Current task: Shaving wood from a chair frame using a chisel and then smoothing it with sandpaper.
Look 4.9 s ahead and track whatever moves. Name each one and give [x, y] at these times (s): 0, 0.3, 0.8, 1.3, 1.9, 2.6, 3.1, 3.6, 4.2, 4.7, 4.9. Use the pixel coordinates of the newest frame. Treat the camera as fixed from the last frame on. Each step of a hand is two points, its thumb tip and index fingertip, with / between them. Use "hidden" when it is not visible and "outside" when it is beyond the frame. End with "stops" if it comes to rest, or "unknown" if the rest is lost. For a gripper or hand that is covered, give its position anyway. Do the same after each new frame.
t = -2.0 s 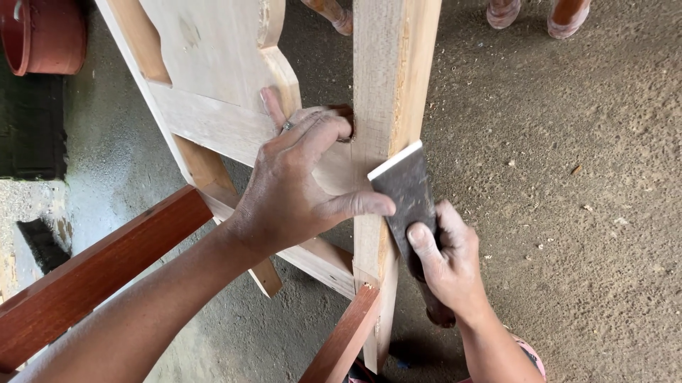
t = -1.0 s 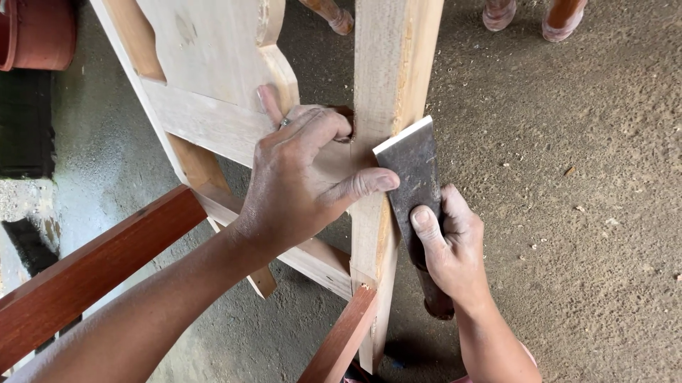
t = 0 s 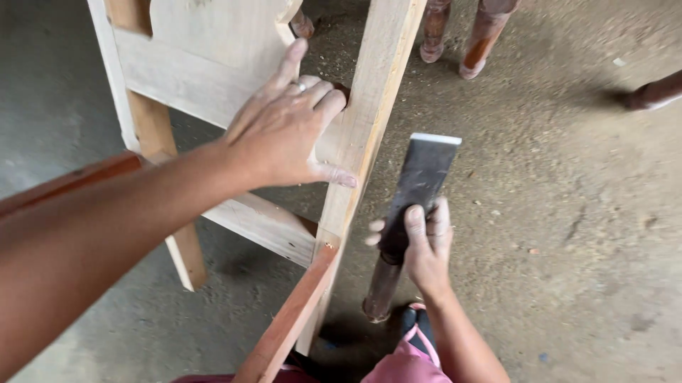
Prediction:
wide steel chisel with dark handle: [409, 213] [397, 213] [390, 217] [397, 201] [393, 213] [405, 182] [400, 194] [413, 167] [402, 178] [400, 183] [404, 178]
unfinished pale wooden chair frame: [213, 94] [228, 86] [244, 94] [248, 99] [240, 98] [246, 105] [242, 99] [244, 111] [232, 88] stops
left hand: [350, 187]/[332, 100] [369, 177]/[351, 95] [379, 176]/[363, 86] [392, 153]/[358, 89] [379, 169]/[358, 92] [398, 130]/[355, 111] [393, 146]/[359, 96] [402, 110]/[356, 123] [386, 170]/[348, 93] [381, 147]/[349, 95] [386, 136]/[352, 97]
right hand: [413, 211]/[410, 204] [397, 207]/[397, 208] [389, 218]/[390, 208] [396, 205]/[397, 195] [390, 212]/[394, 206] [401, 185]/[403, 179] [397, 196]/[400, 192] [408, 171]/[413, 163] [404, 176]/[396, 175] [401, 184]/[397, 188] [405, 177]/[401, 183]

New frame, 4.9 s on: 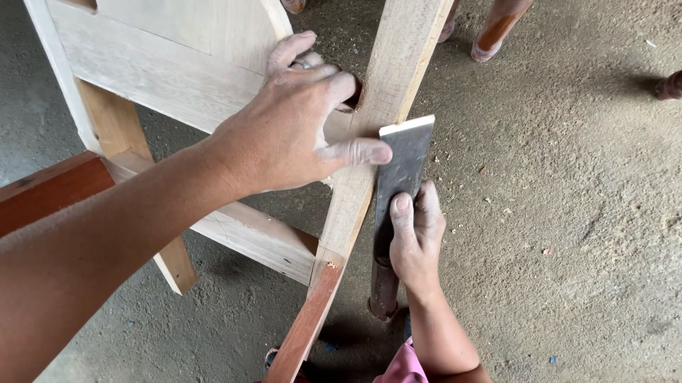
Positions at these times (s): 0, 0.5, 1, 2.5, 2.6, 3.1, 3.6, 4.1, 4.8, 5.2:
wide steel chisel with dark handle: [397, 200] [406, 184] [399, 208] [409, 163] [415, 142] [458, 222] [494, 239] [453, 241] [619, 130] [530, 186]
unfinished pale wooden chair frame: [202, 94] [200, 101] [198, 97] [206, 100] [204, 102] [172, 84] [174, 43] [191, 80] [162, 102] [162, 102]
left hand: [386, 159]/[343, 108] [400, 131]/[339, 133] [391, 169]/[346, 117] [398, 113]/[331, 136] [401, 88]/[322, 145] [395, 50]/[320, 116] [271, 177]/[295, 73] [288, 177]/[310, 68] [336, 91]/outside [300, 166]/[293, 92]
right hand: [400, 199]/[393, 204] [410, 181]/[400, 187] [400, 211]/[401, 216] [411, 157]/[410, 171] [417, 138]/[413, 146] [508, 168]/[477, 197] [558, 184]/[512, 198] [474, 197]/[471, 215] [517, 219]/[607, 148] [422, 257]/[439, 253]

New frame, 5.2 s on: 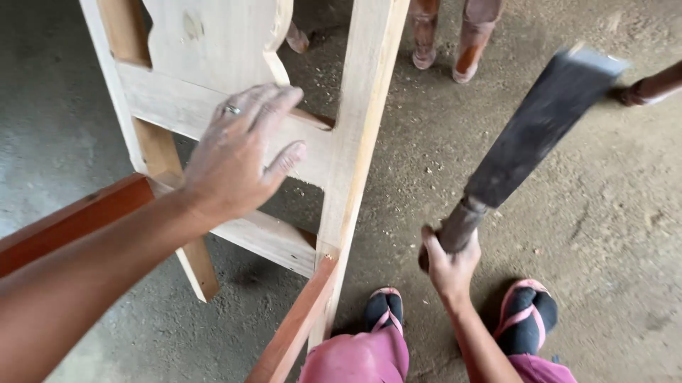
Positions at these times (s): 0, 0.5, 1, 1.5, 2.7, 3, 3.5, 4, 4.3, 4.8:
wide steel chisel with dark handle: [517, 154] [441, 208] [373, 229] [374, 224] [377, 206] [376, 236] [379, 228] [377, 224] [377, 224] [377, 218]
unfinished pale wooden chair frame: [208, 115] [221, 152] [224, 148] [230, 148] [226, 157] [230, 160] [229, 157] stops
left hand: [303, 142]/[294, 88] [363, 222]/[338, 109] [362, 203]/[340, 102] [366, 177]/[349, 105] [366, 163]/[359, 156] [356, 188]/[344, 124] [364, 164]/[350, 161] [360, 157]/[350, 98] [364, 156]/[351, 93] [370, 150]/[350, 157]
right hand: [428, 232]/[444, 228] [406, 273]/[406, 258] [371, 286]/[381, 260] [371, 285]/[388, 257] [377, 279]/[393, 247] [379, 304]/[389, 277] [375, 299]/[386, 277] [377, 305]/[390, 273] [376, 305]/[391, 271] [374, 298]/[388, 268]

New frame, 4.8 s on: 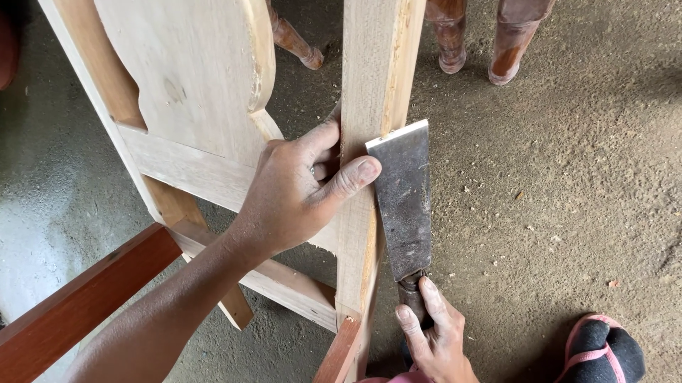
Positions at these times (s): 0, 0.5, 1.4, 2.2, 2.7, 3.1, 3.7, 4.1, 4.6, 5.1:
wide steel chisel with dark handle: [405, 221] [409, 203] [431, 207] [382, 200] [388, 172] [383, 179] [386, 179] [386, 168] [382, 174] [384, 149]
unfinished pale wooden chair frame: [218, 179] [222, 180] [211, 172] [209, 173] [213, 174] [206, 175] [212, 177] [211, 183] [201, 197] [203, 203]
left hand: [374, 170]/[351, 176] [379, 154]/[357, 176] [325, 48]/[335, 22] [356, 153]/[347, 50] [362, 115]/[368, 76] [356, 113]/[327, 9] [356, 107]/[337, 19] [355, 92]/[343, 28] [351, 97]/[344, 26] [351, 70]/[349, 15]
right hand: [404, 311]/[418, 278] [400, 299]/[419, 265] [408, 297]/[418, 255] [390, 293]/[405, 257] [389, 274]/[408, 234] [393, 286]/[409, 246] [394, 285]/[409, 247] [391, 277]/[407, 240] [393, 285]/[410, 243] [386, 265]/[404, 219]

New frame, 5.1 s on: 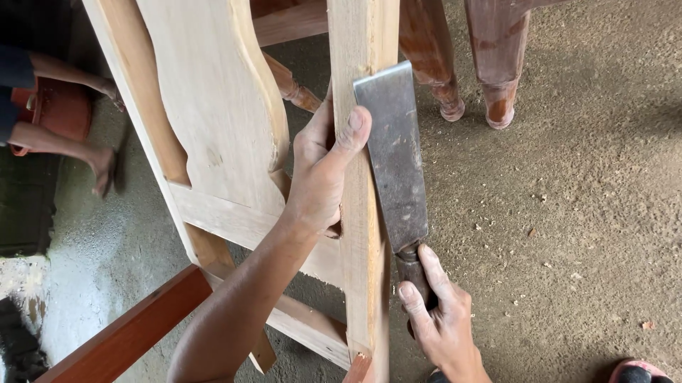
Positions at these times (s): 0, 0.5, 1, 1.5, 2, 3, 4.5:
wide steel chisel with dark handle: [397, 181] [398, 192] [399, 170] [544, 185] [507, 187] [482, 188] [454, 185]
unfinished pale wooden chair frame: [245, 229] [242, 232] [240, 235] [247, 240] [206, 236] [257, 167] [289, 167]
left hand: [361, 121]/[360, 78] [368, 127]/[346, 51] [362, 108]/[367, 74] [373, 111]/[315, 40] [275, 38]/[282, 1] [386, 66]/[372, 6] [430, 99]/[394, 42]
right hand: [404, 288]/[418, 244] [405, 301]/[422, 257] [402, 283]/[420, 237] [485, 277]/[526, 218] [464, 252]/[473, 222] [479, 244]/[494, 207] [448, 235]/[462, 200]

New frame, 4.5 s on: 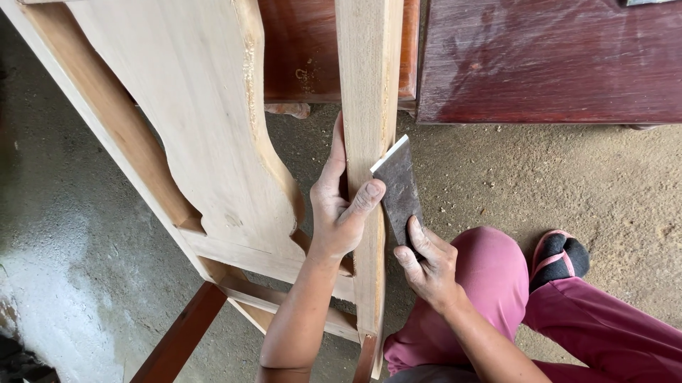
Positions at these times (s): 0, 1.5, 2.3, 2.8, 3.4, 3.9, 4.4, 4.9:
wide steel chisel with dark handle: [402, 204] [399, 184] [396, 181] [407, 194] [489, 226] [499, 257] [430, 186] [391, 146]
unfinished pale wooden chair frame: [266, 261] [269, 276] [265, 278] [256, 297] [150, 236] [122, 251] [160, 258] [157, 291]
left hand: [383, 185]/[343, 119] [394, 152]/[377, 131] [385, 133]/[377, 134] [351, 149]/[317, 104] [254, 57]/[288, 126] [295, 110]/[340, 61] [302, 85]/[307, 42] [297, 63]/[261, 6]
right hand: [401, 248]/[410, 219] [398, 233]/[409, 201] [396, 231]/[407, 199] [400, 237]/[414, 200] [460, 263]/[515, 205] [455, 291]/[510, 210] [413, 219]/[451, 161] [374, 178]/[393, 125]

